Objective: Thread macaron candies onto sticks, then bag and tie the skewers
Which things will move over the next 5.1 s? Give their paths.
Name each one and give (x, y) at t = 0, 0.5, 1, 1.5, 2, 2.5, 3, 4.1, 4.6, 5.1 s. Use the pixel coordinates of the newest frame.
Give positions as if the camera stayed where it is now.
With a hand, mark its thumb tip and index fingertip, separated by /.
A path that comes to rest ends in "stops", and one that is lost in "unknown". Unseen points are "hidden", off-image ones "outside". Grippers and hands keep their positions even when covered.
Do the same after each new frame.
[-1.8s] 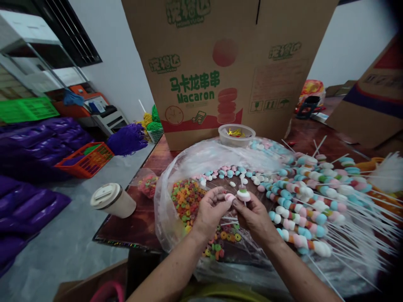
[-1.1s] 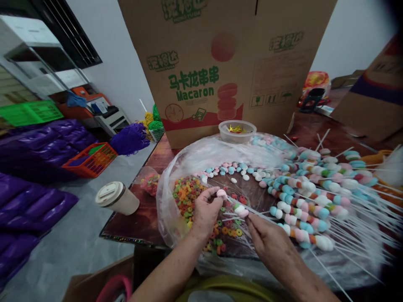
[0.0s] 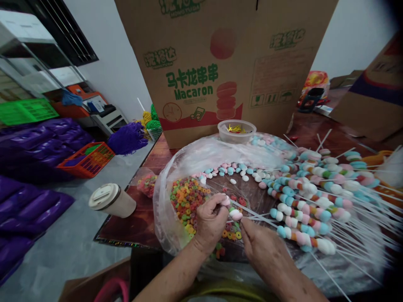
pink and white candy skewer: (237, 216) (229, 212) (226, 223) (236, 221) (239, 210) (230, 221) (235, 222) (234, 177) (235, 189) (237, 196)
pink macaron candy: (225, 200) (220, 198) (222, 211) (232, 212) (233, 202) (221, 213) (227, 213) hidden (232, 179) (231, 184)
white macaron candy: hidden hidden hidden hidden hidden hidden hidden (202, 175) (218, 191) (219, 197)
left hand: (224, 209)/(228, 199) (219, 192)/(220, 192) (219, 200)/(223, 210) (231, 201)/(233, 209) (216, 200)/(216, 196) (213, 208)/(214, 205) (208, 200)/(211, 199) (206, 182)/(208, 180) (221, 191)/(221, 189) (222, 199)/(220, 193)
right hand: (243, 227)/(239, 232) (232, 220)/(228, 225) (228, 231)/(219, 231) (235, 226)/(233, 235) (242, 220)/(243, 230) (236, 228)/(231, 234) (241, 229)/(237, 234) (234, 180)/(233, 180) (228, 195)/(228, 195) (238, 206)/(236, 215)

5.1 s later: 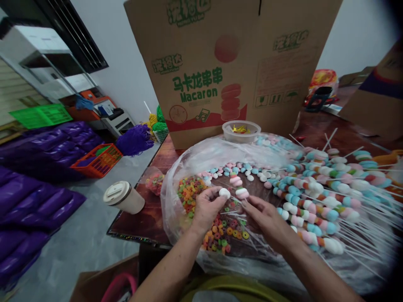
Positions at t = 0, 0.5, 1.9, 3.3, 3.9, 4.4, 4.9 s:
pink and white candy skewer: (242, 193) (247, 214) (235, 209) (227, 210) (315, 185) (310, 188) (310, 188)
pink macaron candy: (236, 181) (236, 205) (228, 202) (224, 202) hidden hidden hidden
left hand: (228, 195)/(225, 190) (223, 201)/(225, 195) (214, 185)/(217, 188) (222, 185)/(221, 197) (256, 224)/(259, 225) (216, 203)/(218, 204) (210, 177)/(211, 178)
right hand: (243, 203)/(241, 211) (257, 227)/(254, 231) (242, 221)/(237, 223) (234, 231)/(230, 229) (327, 194)/(319, 187) (264, 208)/(267, 214) (241, 194)/(239, 196)

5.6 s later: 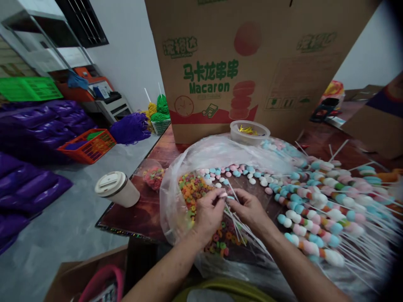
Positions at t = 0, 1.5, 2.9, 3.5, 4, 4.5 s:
blue and pink candy skewer: (235, 195) (238, 217) (244, 225) (244, 224) (240, 223) (236, 225)
blue and pink macaron candy: (222, 195) (226, 207) (245, 225) (244, 224) (240, 223) (236, 225)
left hand: (223, 198)/(224, 191) (232, 212)/(228, 203) (215, 206)/(216, 207) (223, 209)/(220, 201) (218, 213)/(219, 216) (233, 220)/(226, 210)
right hand: (228, 198)/(225, 195) (245, 230)/(236, 225) (249, 233)/(248, 243) (248, 234)/(243, 241) (249, 233)/(243, 239) (246, 239)/(240, 242)

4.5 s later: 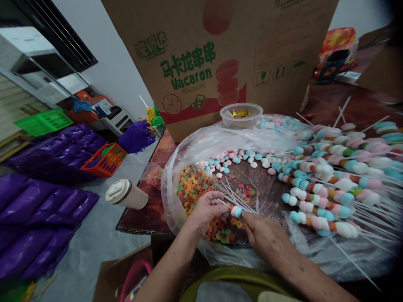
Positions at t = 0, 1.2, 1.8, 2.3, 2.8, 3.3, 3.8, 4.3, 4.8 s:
blue and pink candy skewer: (237, 211) (234, 186) (238, 183) (243, 203) (239, 205) (247, 201) (253, 197) (243, 207) (248, 200)
blue and pink macaron candy: (237, 211) (234, 185) (238, 182) (244, 204) (240, 206) (249, 202) (254, 198) (245, 209) (251, 202)
blue and white macaron candy: hidden (227, 190) (233, 192) (220, 189) (226, 193) (238, 193) (246, 189) (234, 202) (242, 193)
left hand: (229, 206)/(224, 198) (229, 190)/(228, 188) (239, 199)/(235, 189) (224, 191)/(222, 186) (226, 201)/(230, 194) (235, 205)/(234, 191) (236, 185)/(233, 178) (224, 193)/(222, 194) (224, 178)/(225, 179)
right hand: (247, 223)/(243, 227) (234, 197)/(228, 187) (236, 192)/(240, 196) (254, 216)/(250, 218) (257, 221)/(249, 221) (255, 213)/(250, 218) (256, 209)/(253, 210) (254, 218)/(250, 222) (255, 211)/(252, 216)

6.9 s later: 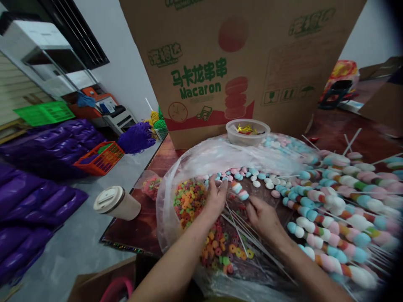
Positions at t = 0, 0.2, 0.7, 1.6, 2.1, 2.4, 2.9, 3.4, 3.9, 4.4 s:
blue and pink candy skewer: (242, 194) (232, 177) (242, 201) (263, 238) (261, 239) (260, 238) (258, 238) (246, 232) (248, 236) hidden
blue and pink macaron candy: (243, 195) (243, 198) (245, 205) (271, 245) (267, 245) (267, 245) (263, 244) (251, 236) (248, 238) hidden
blue and white macaron candy: (237, 189) (238, 190) (238, 195) (257, 232) (255, 232) (255, 232) (252, 231) (241, 225) (242, 231) hidden
blue and white macaron candy: hidden hidden (224, 203) (232, 208) (235, 213) (238, 213) (241, 218) (234, 213) hidden hidden
right hand: (245, 203)/(240, 203) (229, 180)/(230, 181) (238, 210)/(233, 205) (277, 263)/(269, 263) (278, 266)/(264, 259) (279, 267)/(273, 273) (275, 264)/(265, 262) (261, 250)/(257, 262) (259, 258)/(248, 250) unknown

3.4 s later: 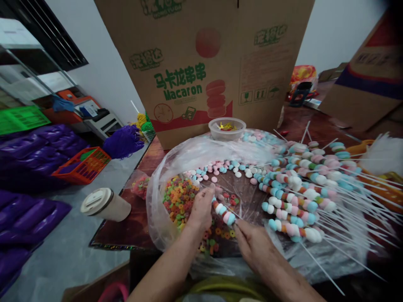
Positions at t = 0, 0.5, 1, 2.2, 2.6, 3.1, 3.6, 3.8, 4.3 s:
white stick: hidden hidden hidden (228, 181) (228, 194) (232, 193) (225, 215) (226, 216) (235, 226)
pink and white macaron candy: hidden hidden hidden (198, 204) (218, 206) (219, 206) (208, 202) (210, 205) (228, 220)
left hand: (211, 186)/(217, 193) (218, 190)/(220, 202) (202, 197)/(203, 197) (203, 202)/(202, 202) (219, 213)/(222, 202) (223, 214)/(222, 202) (210, 207)/(210, 199) (209, 210)/(212, 202) (226, 227)/(233, 221)
right hand: (237, 227)/(235, 238) (236, 234)/(228, 230) unknown

